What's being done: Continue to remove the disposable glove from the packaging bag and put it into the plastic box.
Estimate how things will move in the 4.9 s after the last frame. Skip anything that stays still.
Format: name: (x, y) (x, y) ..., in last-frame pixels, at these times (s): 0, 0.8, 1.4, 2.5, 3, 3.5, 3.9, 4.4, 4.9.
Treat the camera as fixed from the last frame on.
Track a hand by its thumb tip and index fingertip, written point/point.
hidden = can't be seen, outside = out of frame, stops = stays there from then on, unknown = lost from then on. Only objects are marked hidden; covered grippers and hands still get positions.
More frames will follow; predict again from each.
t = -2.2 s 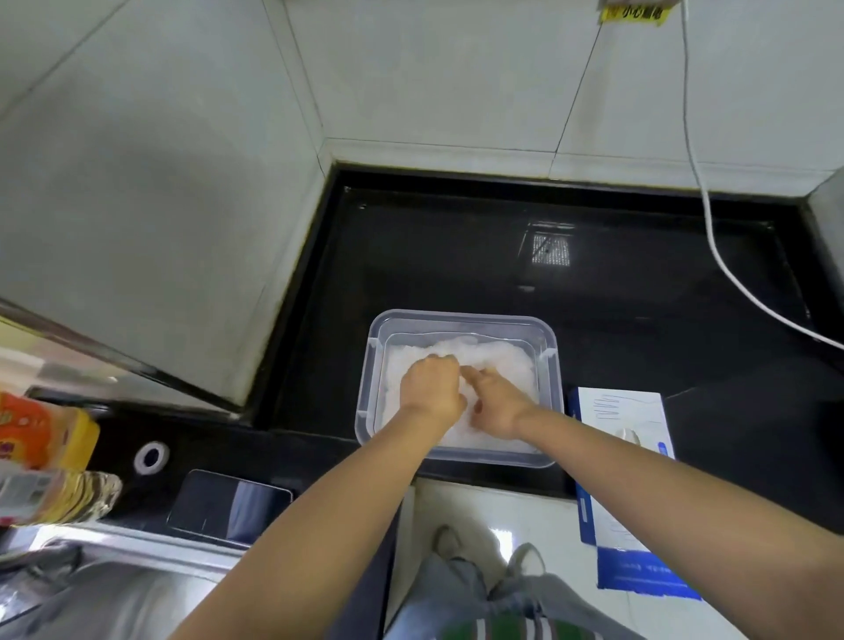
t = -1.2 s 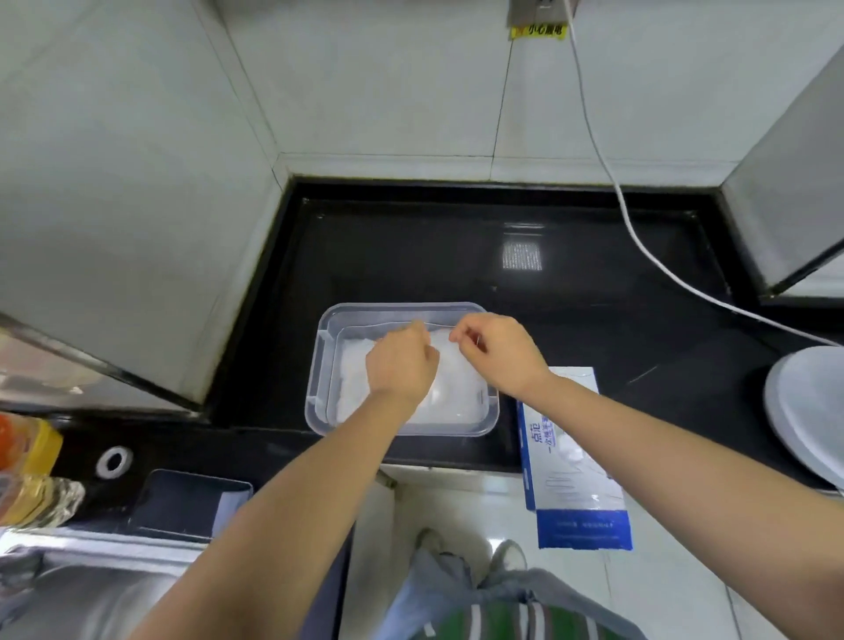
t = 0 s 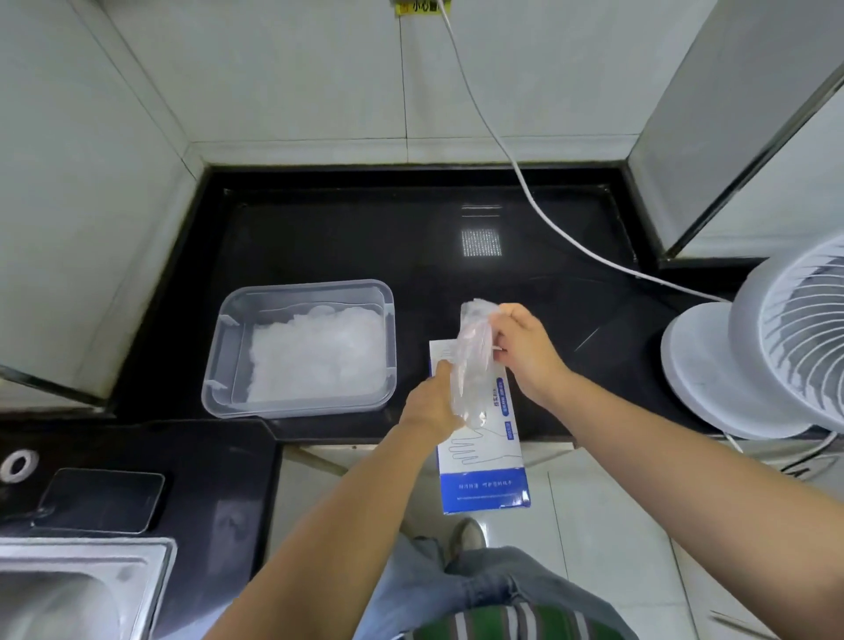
clear disposable glove: (475, 356) (416, 344) (317, 349) (302, 345) (310, 345) (315, 351) stops
left hand: (466, 413)/(453, 371) (381, 300)/(383, 304) (307, 320)/(306, 323) (284, 343)/(280, 313) (316, 391)/(312, 334) (323, 392)/(314, 336) (339, 312)/(340, 315) (455, 416)/(451, 372) (455, 436)/(450, 370)
right hand: (488, 321)/(483, 324) (437, 274)/(417, 298) (363, 333)/(365, 344) (335, 370)/(325, 339) (338, 367)/(333, 345) (340, 391)/(333, 346) (378, 318)/(374, 313) (465, 401)/(463, 385) (480, 378)/(476, 385)

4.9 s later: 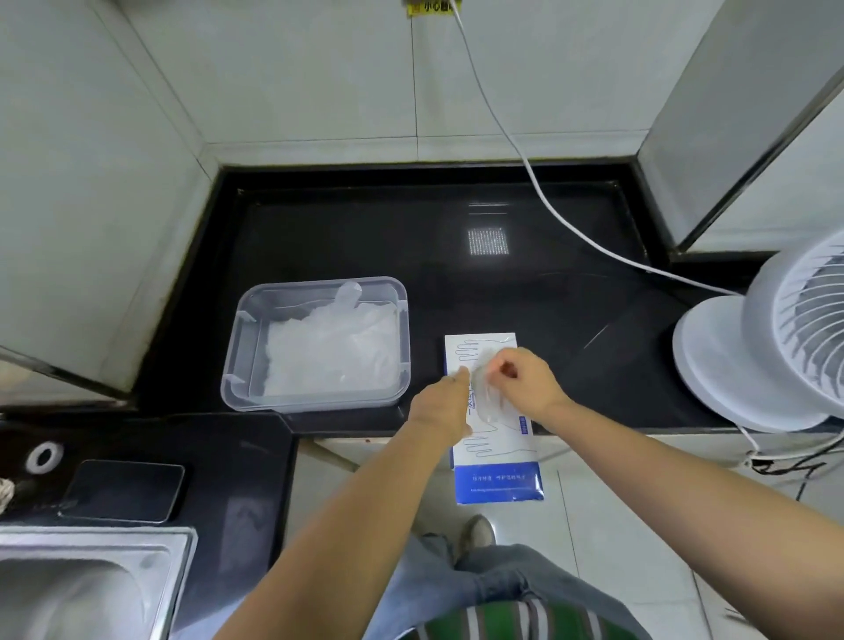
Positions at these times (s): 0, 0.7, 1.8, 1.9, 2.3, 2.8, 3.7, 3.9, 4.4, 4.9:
clear disposable glove: (487, 383) (469, 320) (334, 350) (332, 350) (328, 342) (337, 344) stops
clear disposable glove: hidden hidden hidden hidden hidden hidden hidden hidden (480, 389) (484, 362)
left hand: (468, 429)/(462, 364) (415, 286)/(436, 303) (270, 323)/(266, 321) (267, 329)/(263, 314) (292, 337)/(289, 302) (340, 374)/(313, 319) (441, 337)/(442, 333) (477, 389)/(478, 376) (477, 421)/(466, 390) (478, 418)/(469, 386)
right hand: (493, 371)/(489, 378) (487, 320)/(476, 328) (395, 276)/(400, 240) (355, 274)/(334, 260) (343, 375)/(334, 343) (334, 372)/(339, 345) (451, 349)/(445, 356) (481, 399)/(478, 391) (487, 407)/(483, 412) (522, 340)/(511, 340)

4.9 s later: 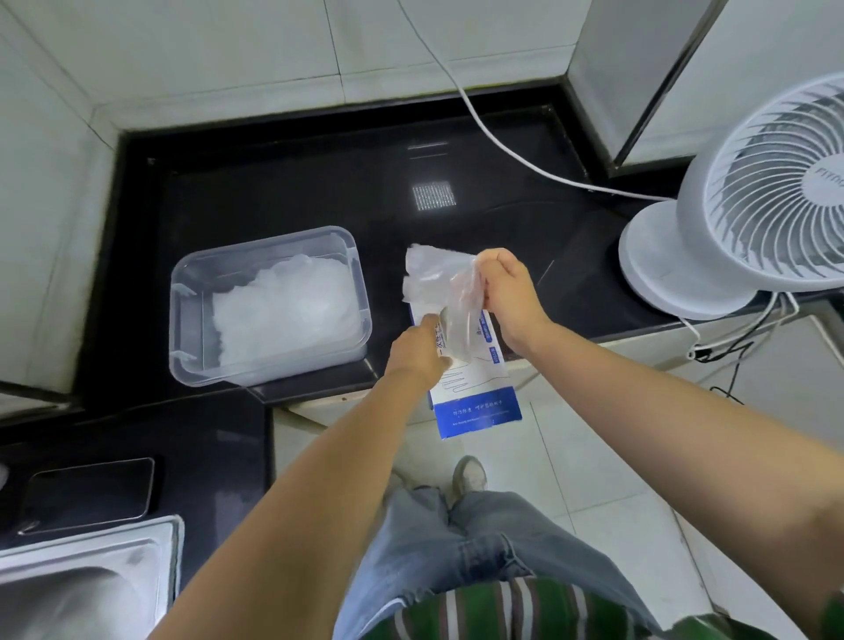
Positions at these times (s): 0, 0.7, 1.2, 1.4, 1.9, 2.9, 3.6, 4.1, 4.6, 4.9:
clear disposable glove: (446, 290) (374, 309) (269, 284) (282, 299) (267, 298) (278, 304) stops
clear disposable glove: hidden hidden hidden hidden hidden hidden (450, 323) (453, 325) (443, 278) (410, 288)
left hand: (449, 354)/(435, 326) (330, 280)/(319, 262) (238, 278)/(251, 295) (235, 283)/(245, 301) (250, 299)/(247, 263) (283, 278)/(270, 268) (442, 337)/(435, 308) (445, 372)/(440, 314) (411, 280)/(425, 290) (393, 245)/(391, 261)
right hand: (480, 268)/(469, 269) (381, 283)/(370, 291) (326, 213)/(309, 240) (298, 188)/(279, 192) (294, 330)/(294, 305) (302, 265)/(292, 268) (450, 341)/(445, 332) (455, 307)/(451, 319) (456, 246)/(444, 250) (417, 258)/(406, 262)

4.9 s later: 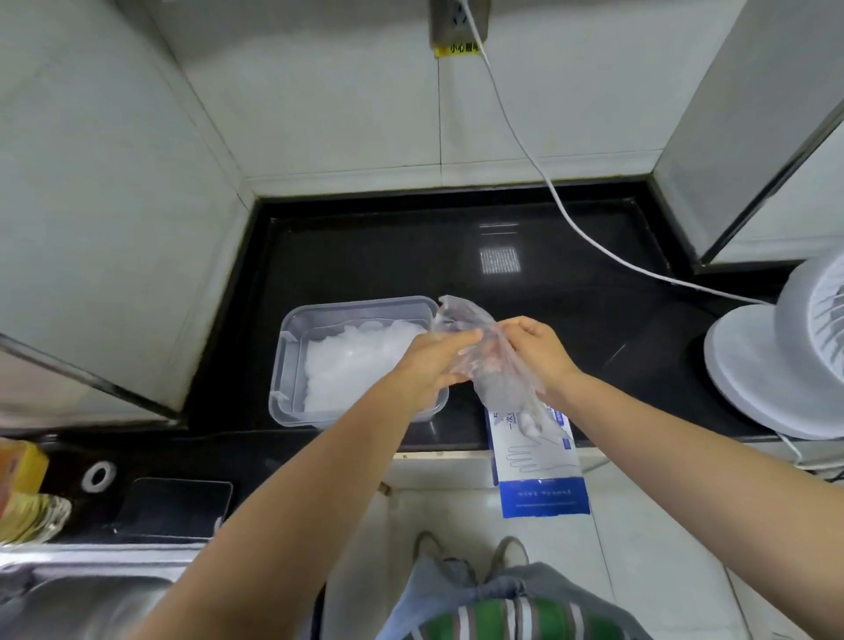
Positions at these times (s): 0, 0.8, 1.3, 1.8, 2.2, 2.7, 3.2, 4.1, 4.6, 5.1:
clear disposable glove: (491, 363) (397, 356) (378, 362) (382, 370) (379, 370) (364, 368) (364, 368) (364, 368) (364, 368) hidden
clear disposable glove: hidden hidden hidden hidden hidden hidden (519, 398) (524, 350) (441, 344) (394, 365)
left hand: (481, 323)/(474, 334) (347, 341)/(345, 340) (350, 364)/(331, 332) (378, 408)/(368, 349) (366, 386)/(366, 348) (472, 333)/(474, 334) (509, 433)/(509, 383) (475, 319)/(497, 328) (407, 316)/(411, 330) (331, 329)/(330, 335)
right hand: (499, 335)/(489, 337) (439, 312)/(434, 301) (382, 371)/(374, 345) (391, 391)/(385, 342) (387, 391)/(382, 358) (496, 340)/(500, 361) (518, 408)/(515, 397) (541, 314)/(529, 326) (462, 299)/(443, 334) (414, 308)/(408, 281)

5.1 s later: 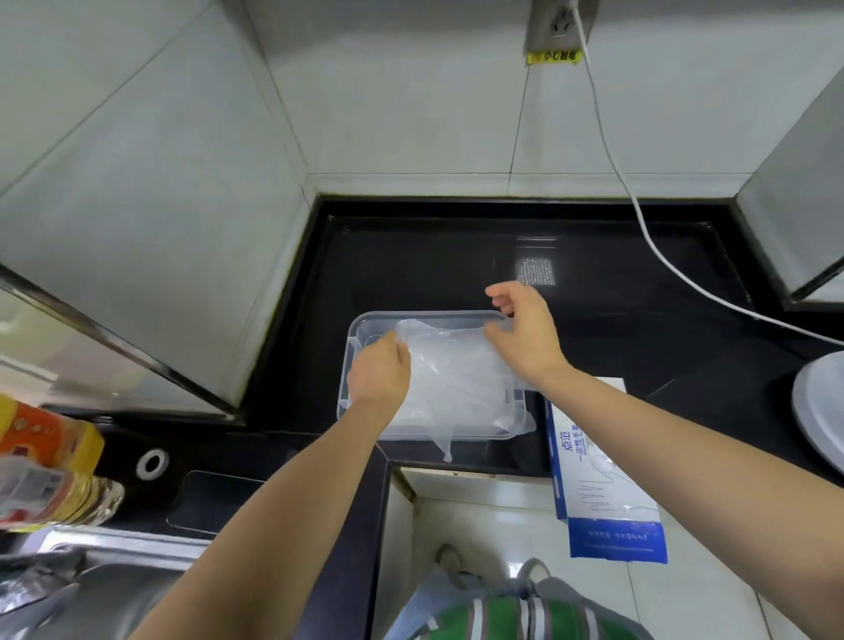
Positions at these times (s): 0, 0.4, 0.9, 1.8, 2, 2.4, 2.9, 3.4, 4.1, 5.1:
clear disposable glove: (455, 380) (435, 378) (438, 384) (425, 378) (425, 378) (425, 378) (425, 378) (425, 378) (425, 378) hidden
clear disposable glove: hidden hidden hidden hidden hidden (587, 429) (588, 434) (605, 439) (632, 408) (467, 383)
left hand: (399, 338)/(394, 344) (396, 365)/(389, 331) (422, 414)/(419, 358) (505, 366)/(500, 363) (579, 427)/(575, 420) (572, 467)/(570, 412) (586, 474)/(571, 405) (586, 472)/(572, 406) (588, 399)/(588, 387) (410, 334)/(409, 351)
right hand: (491, 325)/(486, 296) (443, 385)/(432, 359) (456, 410)/(444, 361) (533, 367)/(525, 373) (590, 430)/(582, 431) (584, 446)/(582, 438) (586, 433)/(582, 440) (613, 408)/(614, 410) (633, 360)/(617, 359) (473, 354)/(475, 330)

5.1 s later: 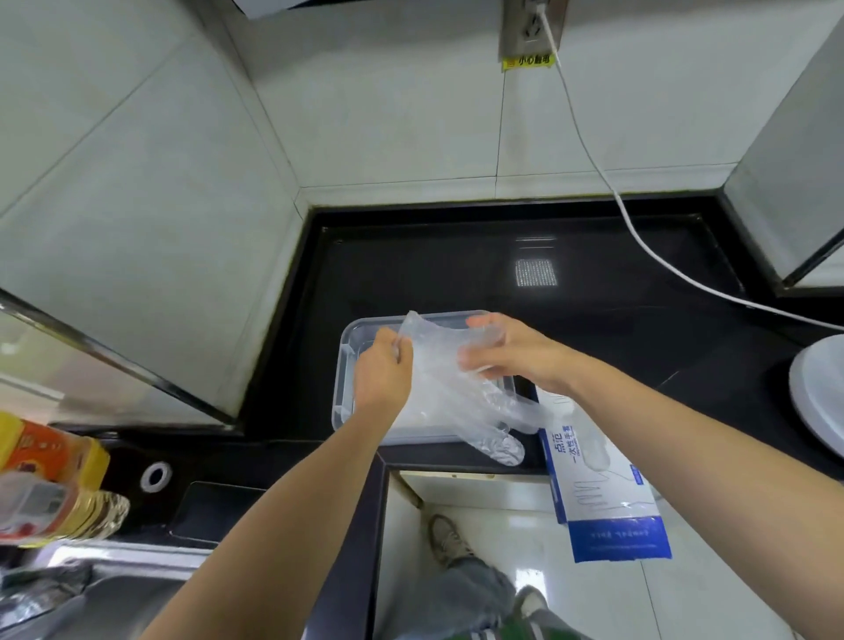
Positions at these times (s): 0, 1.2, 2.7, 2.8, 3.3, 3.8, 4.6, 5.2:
clear disposable glove: (455, 383) (430, 384) (435, 387) (435, 387) (435, 387) (435, 387) hidden hidden
clear disposable glove: hidden hidden (585, 430) (579, 421) (584, 405) (595, 417) (485, 385) (447, 377)
white and blue glove packaging bag: (600, 471) (600, 471) (600, 471) (600, 471) (580, 453) (589, 458) stops
left hand: (400, 337)/(399, 354) (417, 412)/(408, 362) (534, 404)/(540, 384) (540, 407)/(543, 384) (583, 464)/(564, 414) (579, 368)/(573, 375) (455, 363)/(454, 358) (401, 334)/(394, 351)
right hand: (460, 353)/(463, 330) (451, 414)/(438, 367) (582, 415)/(575, 406) (579, 408)/(571, 400) (580, 395)/(582, 397) (589, 368)/(578, 359) (508, 339)/(508, 347) (465, 311)/(460, 321)

